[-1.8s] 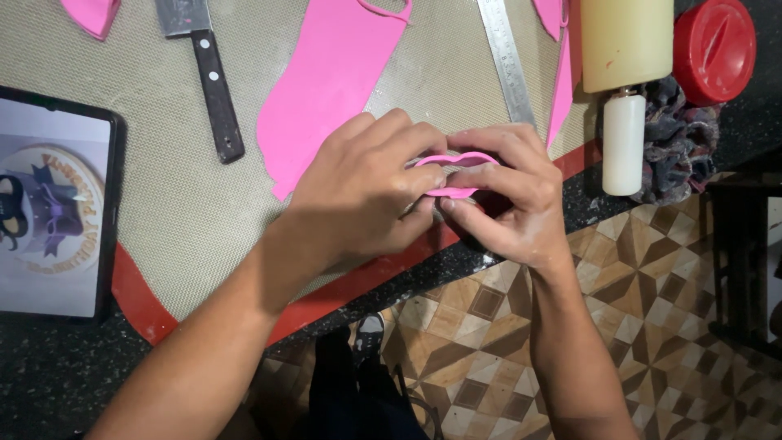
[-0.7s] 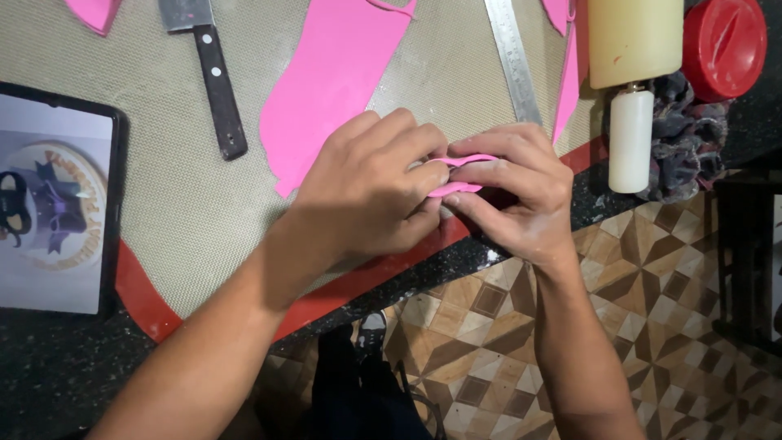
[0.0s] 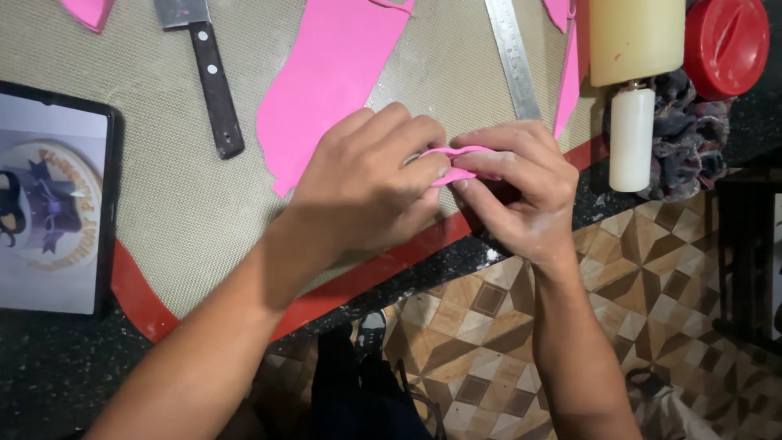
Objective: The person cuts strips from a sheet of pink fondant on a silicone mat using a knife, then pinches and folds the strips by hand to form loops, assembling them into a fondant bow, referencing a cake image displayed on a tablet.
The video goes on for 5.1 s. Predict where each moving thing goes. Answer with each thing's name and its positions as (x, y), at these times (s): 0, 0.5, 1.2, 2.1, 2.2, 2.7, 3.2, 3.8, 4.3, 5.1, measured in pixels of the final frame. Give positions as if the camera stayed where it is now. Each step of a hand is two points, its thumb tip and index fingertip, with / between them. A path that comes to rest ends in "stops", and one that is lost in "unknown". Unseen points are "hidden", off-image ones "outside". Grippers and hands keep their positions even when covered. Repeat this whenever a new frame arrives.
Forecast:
right hand: (458, 177)/(462, 157) (459, 178)/(479, 147) (458, 174)/(466, 159) (458, 182)/(460, 164) (456, 182)/(460, 166) (453, 179)/(460, 162) (452, 181)/(462, 162) (453, 179)/(462, 164) (463, 170)/(474, 148) (470, 180)/(479, 169)

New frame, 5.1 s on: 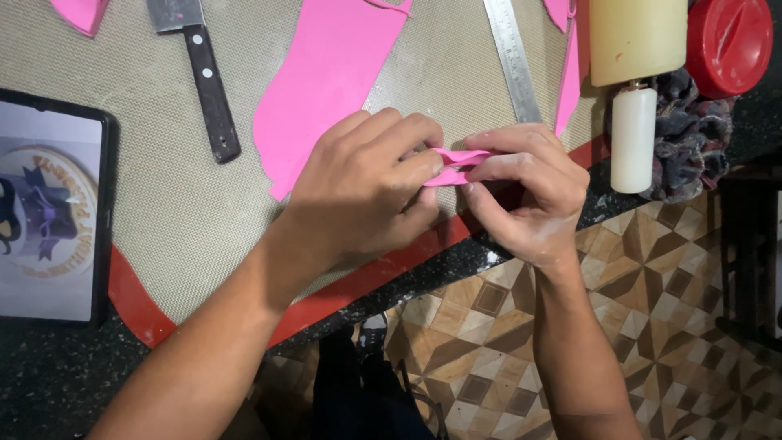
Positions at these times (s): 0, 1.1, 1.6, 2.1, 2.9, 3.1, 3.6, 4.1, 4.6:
pink fondant bow strip: (453, 166) (437, 134) (441, 105) (447, 106) (468, 112) (471, 120) (435, 116) (433, 116) (435, 109)
left hand: (431, 183)/(422, 170) (413, 134)/(424, 95) (420, 135)/(439, 51) (420, 114)/(441, 34) (417, 165)/(442, 104) (425, 153)/(417, 125) (421, 116)/(414, 103) (422, 120)/(415, 102) (428, 114)/(420, 96)
right hand: (469, 181)/(478, 170) (494, 125)/(474, 92) (445, 129)/(447, 89) (451, 136)/(457, 93) (524, 165)/(534, 142) (459, 185)/(477, 146) (431, 143)/(444, 107) (434, 129)/(445, 91) (433, 123)/(443, 87)

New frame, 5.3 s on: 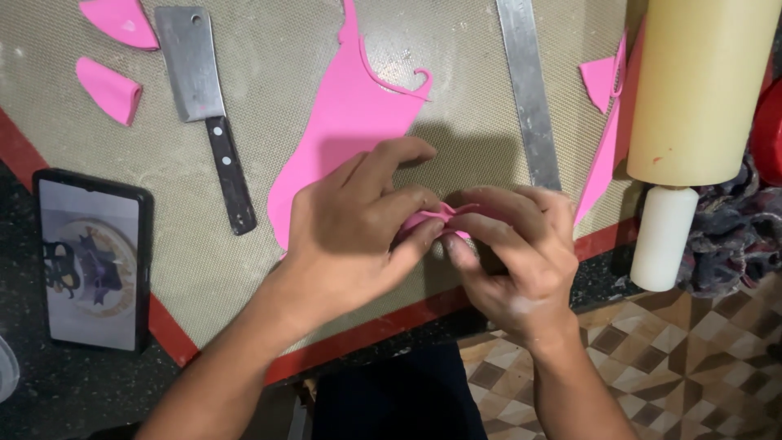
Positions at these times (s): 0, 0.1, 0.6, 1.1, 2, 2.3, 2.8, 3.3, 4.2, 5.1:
pink fondant bow strip: (445, 220) (445, 221) (472, 217) (473, 222) (450, 231) (446, 229) (450, 240) (457, 286) (446, 299) (443, 302)
left hand: (432, 228)/(427, 210) (433, 229)/(428, 210) (445, 235)/(445, 204) (441, 246)/(455, 207) (429, 237)/(451, 195) (430, 236)/(452, 193) (426, 247)/(452, 199) (444, 300)/(485, 266) (433, 313)/(430, 309) (407, 312)/(406, 315)
right hand: (444, 228)/(454, 214) (445, 229)/(457, 213) (554, 249)/(573, 205) (556, 243)/(573, 224) (453, 252)/(466, 208) (454, 238)/(458, 212) (450, 259)/(467, 207) (453, 302)/(471, 268) (455, 299)/(464, 295) (467, 300)/(460, 295)

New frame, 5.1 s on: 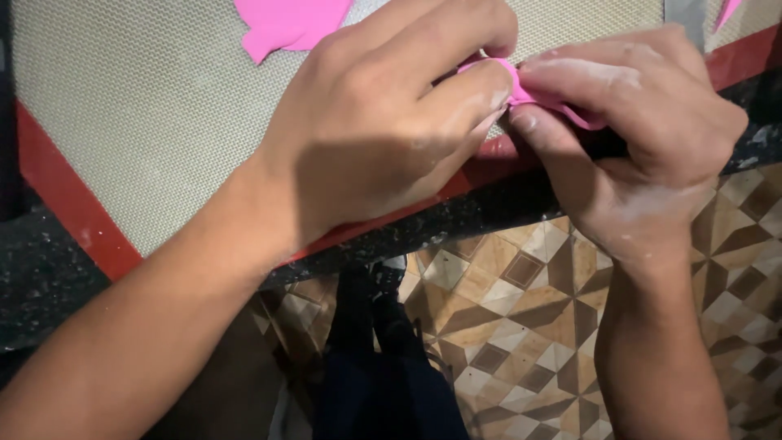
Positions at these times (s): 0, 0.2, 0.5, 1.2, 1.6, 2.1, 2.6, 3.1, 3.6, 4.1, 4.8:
pink fondant bow strip: (519, 89) (519, 87) (520, 87) (507, 96) (507, 99) (500, 97) (512, 74) (498, 61) (510, 48) (500, 83) (508, 83)
left hand: (460, 97)/(460, 94) (458, 92)/(461, 92) (466, 93)/(463, 94) (456, 119)/(451, 108) (462, 116)/(459, 109) (479, 112)/(473, 101) (480, 88)/(504, 56) (471, 102)/(493, 56) (476, 100)/(484, 66) (480, 118)/(478, 92) (489, 97)/(474, 86)
right hand: (542, 119)/(542, 89) (542, 108)/(548, 76) (536, 107)/(536, 79) (524, 116)/(578, 105) (532, 110)/(566, 102) (509, 106)/(531, 88) (518, 74)/(533, 42) (522, 81)/(527, 51) (530, 64)/(529, 38) (503, 95)/(517, 53) (505, 95)/(521, 65)

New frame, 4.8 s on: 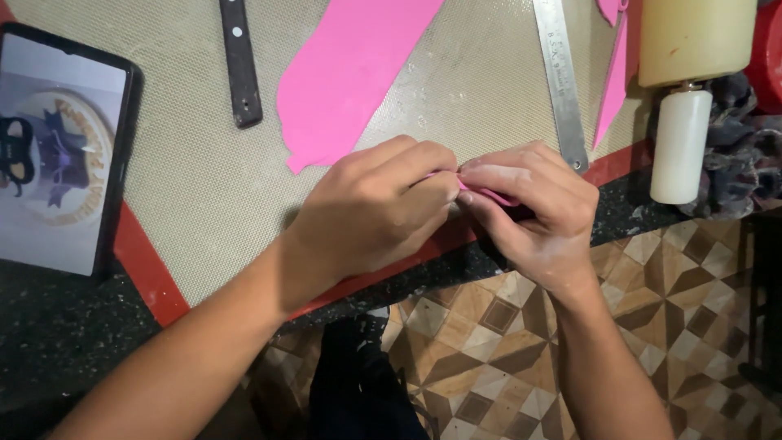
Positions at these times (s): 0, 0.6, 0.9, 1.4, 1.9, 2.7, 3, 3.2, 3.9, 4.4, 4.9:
pink fondant bow strip: (462, 186) (462, 188) (456, 178) (456, 181) (456, 178) (461, 168) (466, 164) (463, 167) (465, 164) (463, 161) (456, 158)
left hand: (450, 196)/(440, 191) (459, 192)/(462, 162) (461, 182)/(460, 140) (448, 198)/(451, 167) (450, 192)/(456, 159) (449, 183)/(458, 151) (448, 181)/(456, 154) (457, 179)/(464, 154) (456, 184)/(471, 134) (456, 183)/(476, 124) (441, 184)/(469, 114)
right hand: (462, 190)/(469, 174) (465, 189)/(473, 174) (463, 184)/(469, 163) (465, 177)/(470, 157) (467, 199)/(474, 168) (474, 189)/(478, 156) (486, 181)/(487, 162) (478, 185)/(476, 164) (479, 160)/(482, 142) (468, 163)/(477, 140) (468, 159)/(472, 137)

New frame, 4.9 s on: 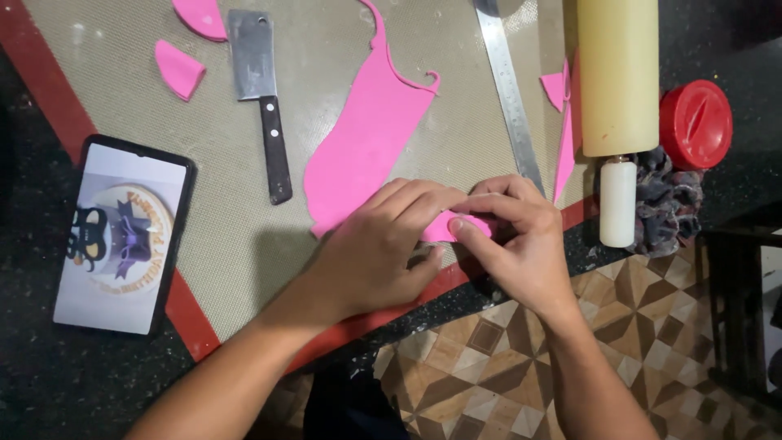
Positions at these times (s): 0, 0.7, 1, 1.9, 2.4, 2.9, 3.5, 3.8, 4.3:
left hand: (440, 250)/(459, 200) (440, 254)/(459, 195) (438, 251)/(458, 193) (438, 234)/(445, 213) (444, 228)/(444, 218) (441, 233)/(447, 219) (448, 235)/(445, 222) (450, 232)/(445, 220) (452, 240)/(450, 226)
right hand: (458, 225)/(461, 207) (456, 224)/(458, 214) (464, 223)/(467, 204) (457, 228)/(469, 218) (462, 227)/(467, 212) (469, 232)/(472, 209) (467, 230)/(488, 225) (471, 232)/(489, 229) (467, 237)/(480, 227)

